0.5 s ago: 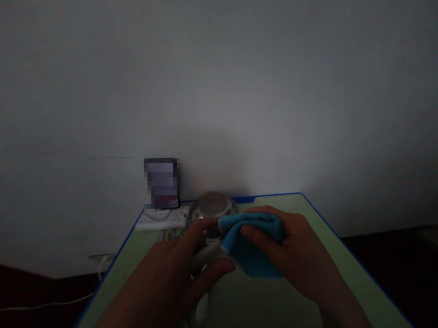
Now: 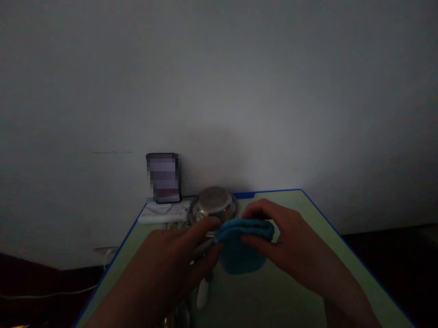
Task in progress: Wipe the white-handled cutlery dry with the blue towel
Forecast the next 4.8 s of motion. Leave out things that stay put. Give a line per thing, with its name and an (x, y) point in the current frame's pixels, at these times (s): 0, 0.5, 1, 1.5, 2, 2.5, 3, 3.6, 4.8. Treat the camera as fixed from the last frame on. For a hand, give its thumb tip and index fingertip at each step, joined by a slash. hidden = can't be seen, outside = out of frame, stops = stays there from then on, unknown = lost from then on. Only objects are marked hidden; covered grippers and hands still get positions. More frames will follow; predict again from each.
white-handled fork: (207, 246) (215, 249) (215, 240) (216, 252) (215, 249) (213, 248) (212, 245) (211, 248) (199, 220)
blue towel: (242, 245) (250, 258) (254, 247) (247, 260) (252, 259) (250, 260) (247, 257) (250, 261) (241, 255)
left hand: (220, 244)/(225, 227) (226, 259)/(230, 236) (219, 251)/(222, 241) (221, 259)/(223, 253) (215, 258)/(223, 253) (211, 258)/(221, 251) (209, 255)/(214, 254) (208, 258)/(216, 254) (207, 229)/(208, 222)
right hand: (244, 237)/(241, 224) (235, 251)/(239, 242) (250, 245)/(244, 229) (234, 249)/(240, 239) (243, 244)/(247, 235) (246, 244)/(248, 238) (241, 239)/(245, 234) (245, 245)/(246, 239) (242, 244)/(242, 234)

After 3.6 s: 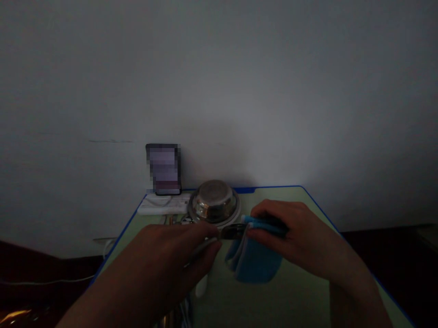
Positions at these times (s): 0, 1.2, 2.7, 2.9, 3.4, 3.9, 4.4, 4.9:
white-handled fork: (214, 238) (203, 209) (205, 213) (202, 222) (195, 223) (193, 222) (189, 216) (208, 232)
blue towel: (255, 251) (247, 244) (253, 226) (246, 246) (232, 234) (230, 246) (223, 233) (240, 254)
left hand: (212, 247)/(219, 244) (211, 217)/(212, 211) (214, 215)/(215, 214) (226, 226)/(224, 203) (218, 229)/(212, 221) (214, 225)/(219, 205) (216, 220)/(210, 211) (205, 229)/(214, 228)
right hand: (251, 235)/(252, 229) (247, 233)/(248, 224) (256, 207)/(256, 203) (247, 225)/(244, 220) (257, 216)/(251, 218) (258, 249)/(252, 241) (248, 251)/(239, 227) (247, 251)/(251, 241)

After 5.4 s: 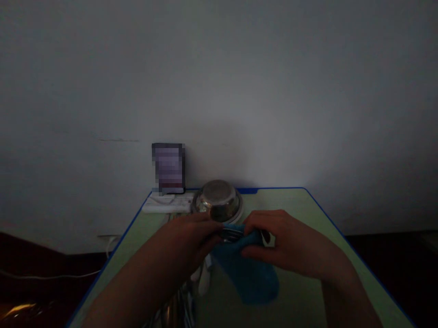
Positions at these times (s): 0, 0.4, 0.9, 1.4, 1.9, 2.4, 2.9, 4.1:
white-handled fork: (227, 234) (220, 244) (220, 239) (222, 235) (222, 233) (224, 233) (215, 249) (239, 238)
blue towel: (248, 265) (244, 269) (255, 246) (255, 245) (247, 249) (258, 262) (259, 285) (293, 284)
left hand: (219, 237)/(230, 237) (217, 244)/(227, 250) (220, 245)/(232, 231) (222, 242)/(224, 239) (222, 242)/(228, 234) (222, 245)/(232, 232) (220, 258)/(220, 255) (227, 244)/(214, 220)
right hand: (244, 253)/(247, 246) (243, 261)/(240, 250) (247, 233)/(239, 218) (243, 232)/(231, 222) (239, 248)/(225, 229) (238, 237)/(232, 235) (235, 248)/(235, 249) (276, 263)/(257, 231)

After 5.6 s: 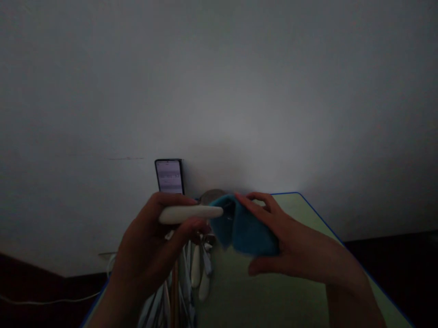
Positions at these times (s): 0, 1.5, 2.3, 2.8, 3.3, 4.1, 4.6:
white-handled fork: (208, 212) (206, 222) (218, 229) (219, 225) (221, 228) (214, 229) (217, 227)
blue towel: (245, 226) (237, 245) (254, 256) (256, 253) (253, 255) (258, 253) (254, 234)
left hand: (200, 216)/(193, 209) (198, 225)/(194, 215) (213, 236)/(209, 223) (209, 233)/(204, 219) (215, 235)/(210, 223) (205, 240)/(202, 244) (212, 239)/(201, 249)
right hand: (250, 271)/(237, 198) (232, 248)/(220, 212) (242, 246)/(238, 220) (244, 226)/(246, 235) (240, 233)/(234, 231) (242, 231)/(245, 235) (244, 213)/(241, 212)

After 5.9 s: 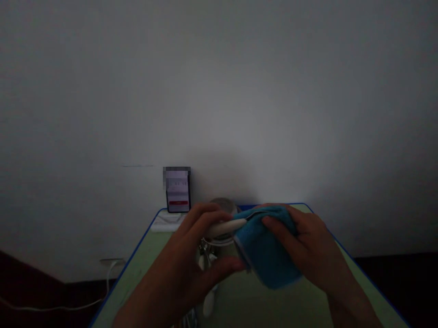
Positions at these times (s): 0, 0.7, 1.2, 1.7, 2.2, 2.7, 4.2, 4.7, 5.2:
white-handled fork: (234, 224) (235, 231) (219, 220) (218, 229) (223, 235) (229, 236) (216, 236) (201, 226) (217, 228)
blue towel: (268, 246) (267, 248) (257, 234) (269, 235) (271, 250) (270, 257) (272, 215) (282, 220) (262, 227)
left hand: (235, 251)/(234, 220) (236, 243)/(237, 228) (222, 233)/(224, 215) (214, 239)/(218, 227) (220, 247)/(221, 234) (225, 246)/(225, 242) (220, 245)/(221, 242) (201, 235)/(204, 232) (220, 236)/(223, 232)
right hand: (263, 219)/(254, 213) (254, 233)/(254, 218) (265, 220)/(255, 212) (272, 219)/(266, 208) (268, 235)/(256, 222) (261, 240)/(248, 228) (284, 198)/(286, 191) (296, 194)/(286, 192) (262, 203)/(270, 198)

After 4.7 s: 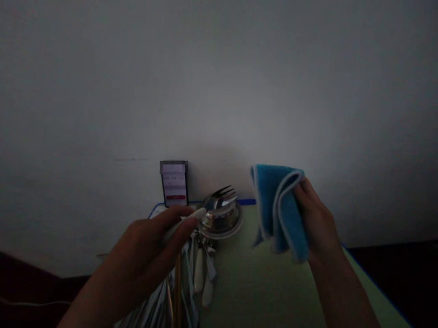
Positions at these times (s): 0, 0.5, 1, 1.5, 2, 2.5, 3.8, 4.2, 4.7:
white-handled fork: (196, 215) (213, 217) (216, 220) (222, 220) (225, 222) (223, 220) (219, 206) (221, 213) (216, 207)
blue towel: (279, 209) (259, 216) (253, 212) (248, 215) (250, 210) (265, 200) (252, 253) (252, 255) (235, 247)
left hand: (196, 223)/(200, 222) (216, 225)/(219, 222) (219, 226)/(220, 228) (225, 228)/(227, 228) (228, 232)/(229, 227) (223, 228)/(224, 225) (224, 218)/(224, 220) (229, 223)/(225, 228) (223, 217)/(217, 224)
right hand: (294, 182)/(284, 181) (260, 192)/(268, 187) (265, 193)/(260, 192) (254, 201)/(244, 198) (246, 205)/(245, 209) (266, 189)/(264, 199) (246, 232)/(232, 237) (245, 233)/(231, 238) (250, 237)/(248, 222)

